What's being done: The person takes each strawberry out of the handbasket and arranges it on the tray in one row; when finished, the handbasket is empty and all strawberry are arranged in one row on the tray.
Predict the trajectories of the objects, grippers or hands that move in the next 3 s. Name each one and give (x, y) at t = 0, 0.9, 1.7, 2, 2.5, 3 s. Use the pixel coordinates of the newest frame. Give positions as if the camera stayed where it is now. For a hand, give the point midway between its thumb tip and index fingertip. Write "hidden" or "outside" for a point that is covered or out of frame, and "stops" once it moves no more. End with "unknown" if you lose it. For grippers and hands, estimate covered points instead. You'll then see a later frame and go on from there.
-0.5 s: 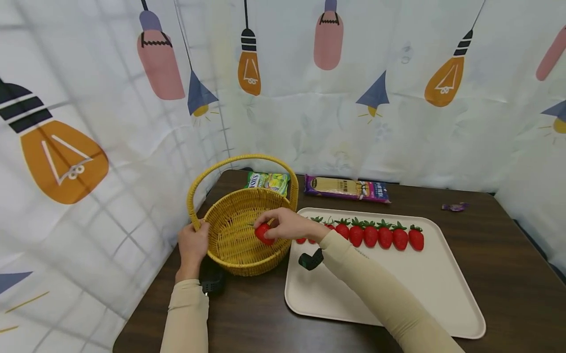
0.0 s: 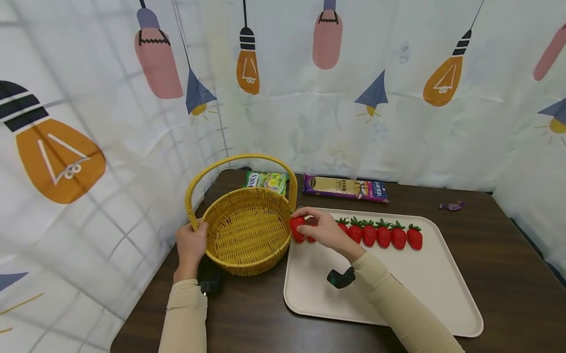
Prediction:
red strawberry: (298, 227) (386, 225) (431, 228) (436, 232) (430, 239) (428, 240)
right hand: (285, 224) (380, 222) (426, 223) (431, 228) (428, 234) (427, 234)

